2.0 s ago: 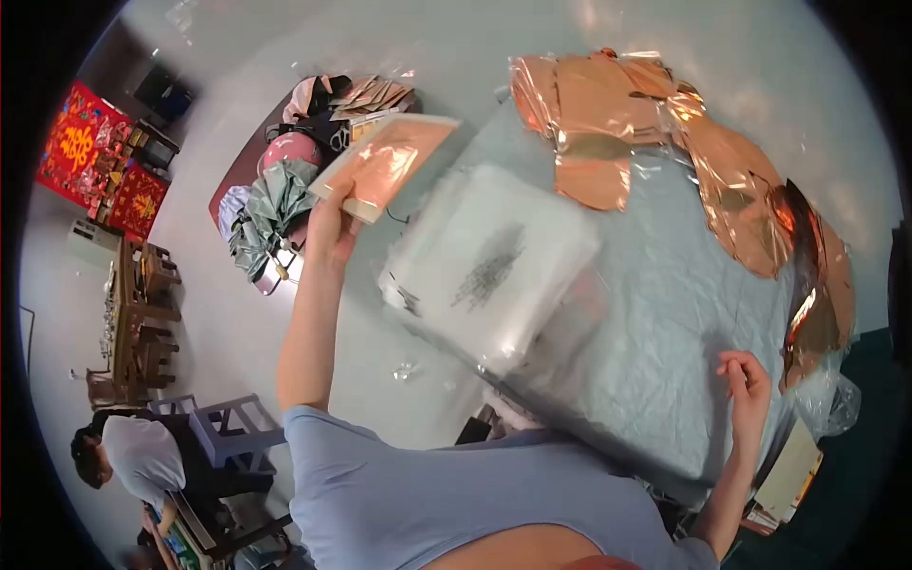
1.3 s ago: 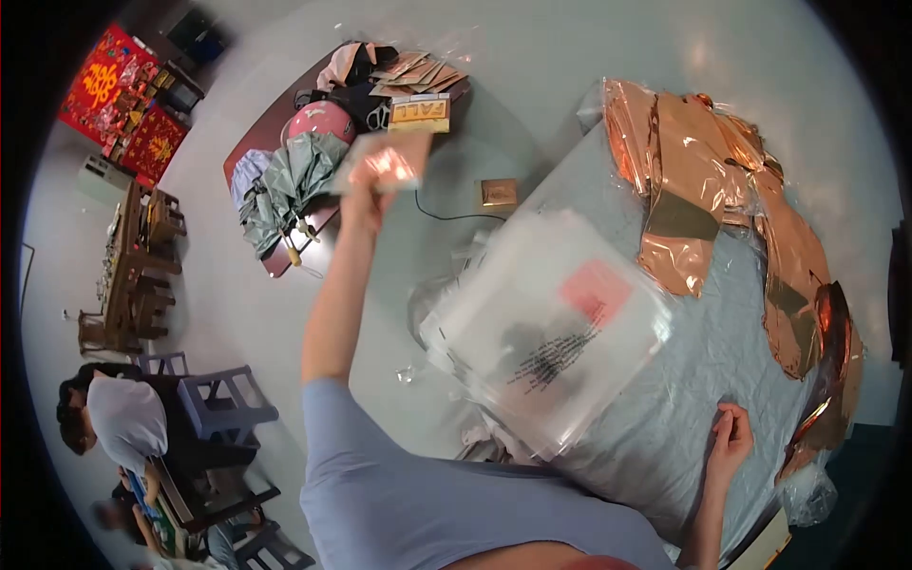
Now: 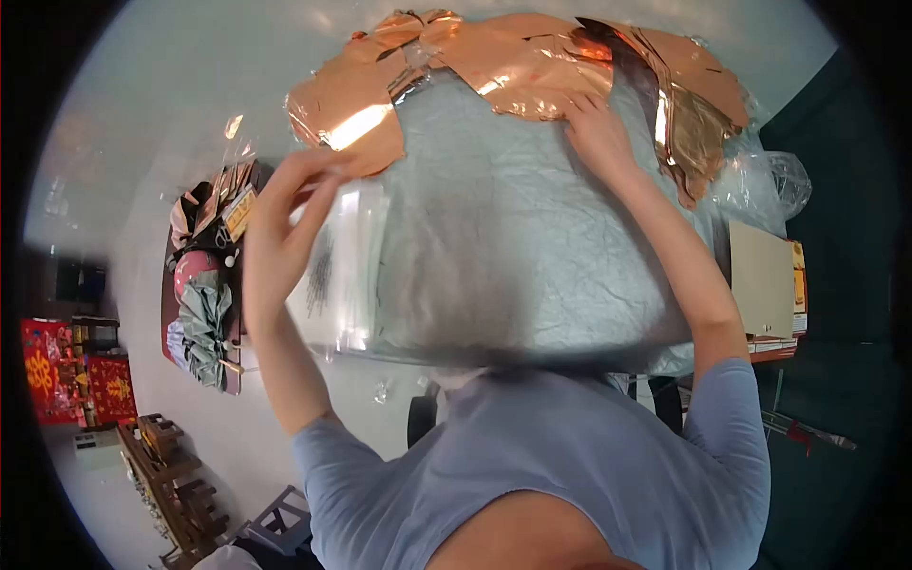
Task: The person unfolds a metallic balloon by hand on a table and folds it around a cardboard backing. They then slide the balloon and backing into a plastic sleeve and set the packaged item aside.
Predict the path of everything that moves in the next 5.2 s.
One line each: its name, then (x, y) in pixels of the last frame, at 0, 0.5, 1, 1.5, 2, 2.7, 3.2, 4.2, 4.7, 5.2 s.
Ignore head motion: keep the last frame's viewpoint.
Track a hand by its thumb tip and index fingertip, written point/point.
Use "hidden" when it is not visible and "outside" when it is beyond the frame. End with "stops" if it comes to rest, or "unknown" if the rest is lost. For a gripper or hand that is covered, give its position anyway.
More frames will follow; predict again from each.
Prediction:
copper foil letter A balloon: (534, 64) (534, 64) (532, 61) (533, 57) (507, 41) (526, 44) (565, 154) (591, 255) (616, 265) (616, 265)
copper foil letter F balloon: (691, 97) (691, 97) (691, 97) (691, 97) (691, 97) (691, 97) (691, 97) (691, 97) (684, 107) (694, 77)
left hand: (334, 184)/(342, 159) (533, 147)/(542, 120) (546, 120)/(544, 119) (555, 98)/(547, 93) (557, 93)/(545, 68) (560, 67)/(554, 42) (519, 62)/(521, 33) (673, 165)/(678, 159) (684, 151)/(680, 144) (713, 121)/(707, 105)
right hand: (568, 122)/(562, 108) (570, 126)/(568, 119) (596, 105)/(587, 104) (592, 106)/(585, 99) (557, 32)/(561, 29) (562, 72)/(568, 73) (573, 306)/(571, 295) (547, 367)/(557, 329) (648, 321)/(641, 291) (726, 122)/(724, 108)

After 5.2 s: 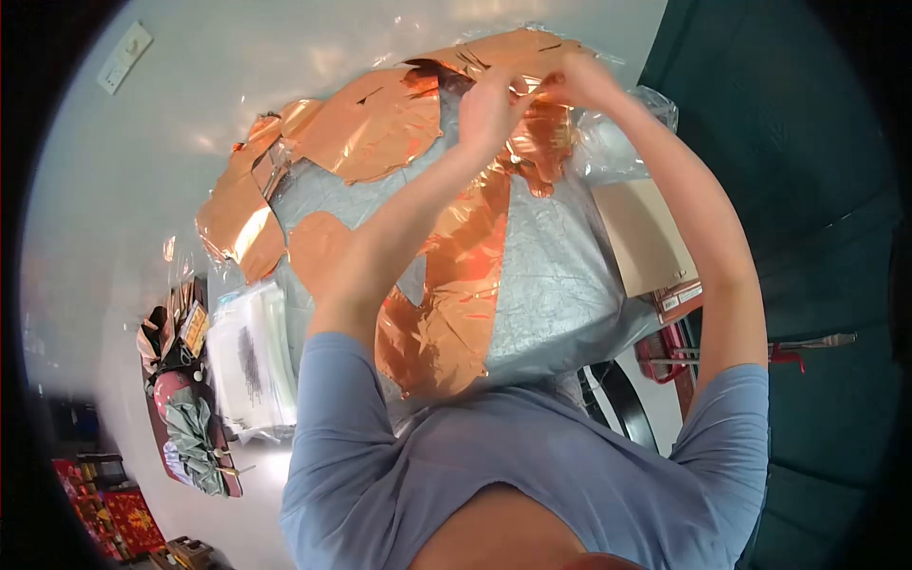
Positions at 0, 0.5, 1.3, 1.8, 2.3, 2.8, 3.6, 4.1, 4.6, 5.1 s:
copper foil letter A balloon: (453, 278) (453, 278) (453, 278) (453, 278) (453, 278) (453, 278) (453, 278) (340, 288) (347, 298) (347, 298)
copper foil letter F balloon: (527, 64) (566, 6) (490, 161) (475, 242) (445, 293) (435, 280) (418, 303) (401, 288) (359, 304) (359, 304)
left hand: (530, 100)/(518, 88) (528, 121)/(518, 76) (481, 172)/(471, 133) (444, 86)/(440, 66) (437, 290)/(443, 242) (420, 280)/(414, 230) (424, 294)/(417, 243) (422, 267)/(409, 215) (266, 272)/(265, 271) (263, 269)/(262, 268)
right hand: (553, 92)/(548, 80) outside (490, 254)/(462, 240) (457, 354)/(438, 347) (458, 217)/(456, 226) (531, 30)/(529, 27) (396, 205)/(389, 185) (385, 161)/(366, 149) (291, 224)/(283, 222) (276, 223)/(277, 220)

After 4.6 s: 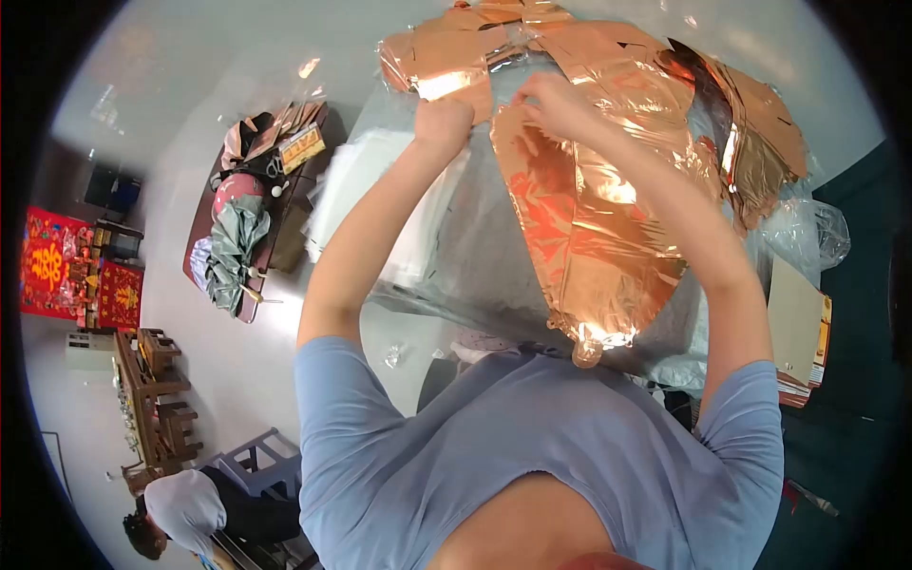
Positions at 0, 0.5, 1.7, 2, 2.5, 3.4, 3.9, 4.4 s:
copper foil letter L balloons: (445, 60) (445, 54) (444, 52) (445, 50) (444, 50) (452, 22) outside (641, 113)
left hand: (458, 125)/(456, 124) (457, 121)/(455, 120) (459, 125)/(458, 123) (460, 115)/(460, 118) (455, 101)/(454, 101) (456, 101)/(452, 100) (482, 82)/(468, 51) (457, 2)/(498, 17)
right hand: (525, 100)/(517, 92) (492, 89)/(490, 88) (477, 92)/(480, 89) (477, 95)/(478, 92) (478, 95)/(479, 92) (470, 11)/(473, 10) outside outside

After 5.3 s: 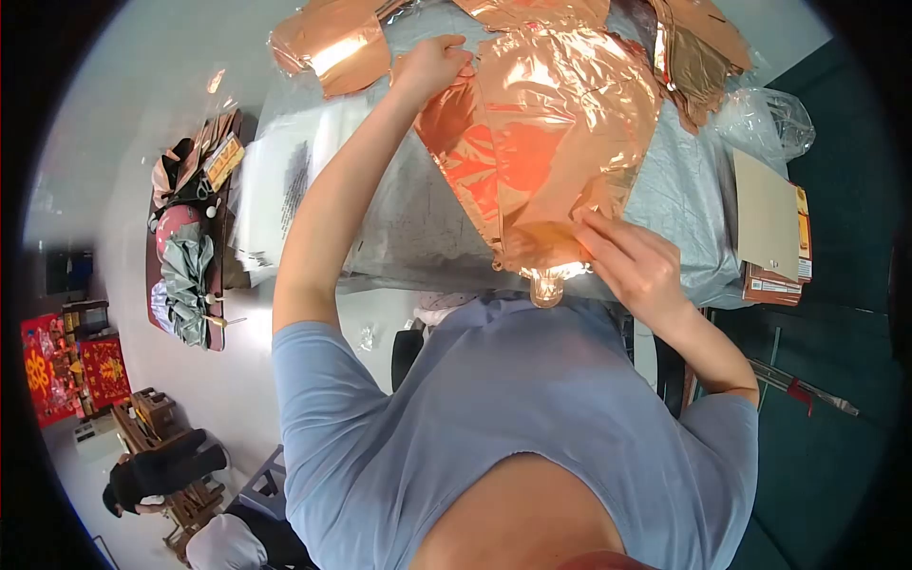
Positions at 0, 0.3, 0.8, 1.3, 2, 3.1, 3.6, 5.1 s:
copper foil letter A balloon: (473, 154) (473, 154) (473, 154) (473, 154) (473, 154) (473, 154) (471, 162) (511, 143)
copper foil letter L balloons: (549, 128) (555, 123) (542, 130) (544, 131) (537, 147) (558, 142) stops
left hand: (464, 54)/(458, 41) (468, 55)/(462, 42) (468, 63)/(463, 45) (469, 60)/(464, 50) (469, 70)/(465, 75) (473, 86)/(462, 55) (472, 85)/(459, 53) (508, 33)/(513, 38)
right hand: (594, 250)/(583, 224) (585, 243)/(575, 216) (587, 252)/(575, 223) (589, 248)/(578, 218) (596, 259)/(583, 238) (564, 160)/(588, 104) (566, 169)/(587, 112) unknown

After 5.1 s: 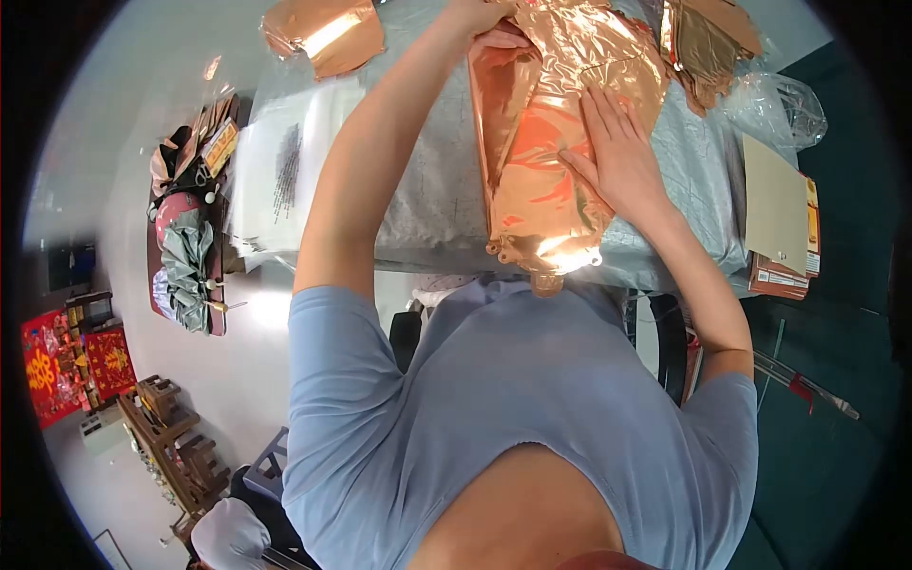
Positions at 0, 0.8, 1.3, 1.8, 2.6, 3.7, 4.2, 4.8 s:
copper foil letter A balloon: (510, 121) (525, 130) (535, 129) (535, 129) (535, 129) (539, 131) stops
copper foil letter F balloon: (641, 85) (641, 85) (641, 85) (641, 85) (641, 85) (598, 89) hidden hidden
copper foil letter L balloons: (553, 121) (553, 121) (553, 121) (553, 121) (553, 121) (557, 117) (553, 154) (554, 160)
left hand: (506, 9)/(512, 14) (531, 75)/(529, 53) (535, 81)/(529, 47) unknown

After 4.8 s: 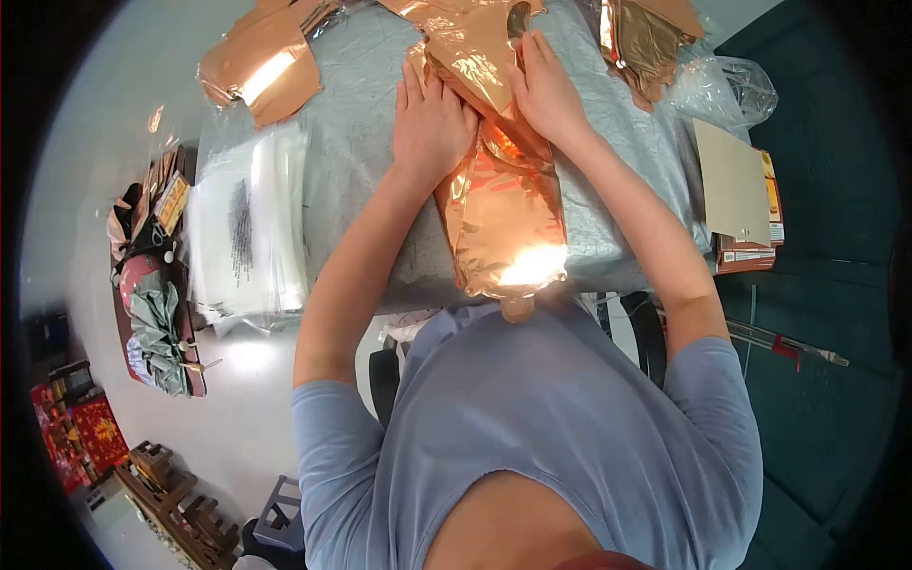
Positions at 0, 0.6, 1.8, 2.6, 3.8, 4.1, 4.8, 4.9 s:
copper foil letter L balloons: (506, 185) (506, 188) (503, 191) (506, 217) stops
cardboard backing printed FALL: (731, 181) (731, 181) (731, 181) (731, 181) (733, 178) (733, 176) (542, 109) (515, 98)
left hand: (471, 105)/(446, 64) (470, 105)/(448, 65) (444, 89)/(411, 50) (473, 105)/(462, 66) (469, 105)/(461, 70) (470, 106)/(462, 69) (393, 55)/(384, 38) (378, 63)/(387, 53)
right hand: (507, 64)/(522, 32) (530, 42)/(526, 23) (476, 69)/(496, 32) (511, 179)/(533, 116) (701, 175)/(732, 157) (712, 177)/(725, 178) (621, 40)/(607, 43) (579, 36)/(576, 43)

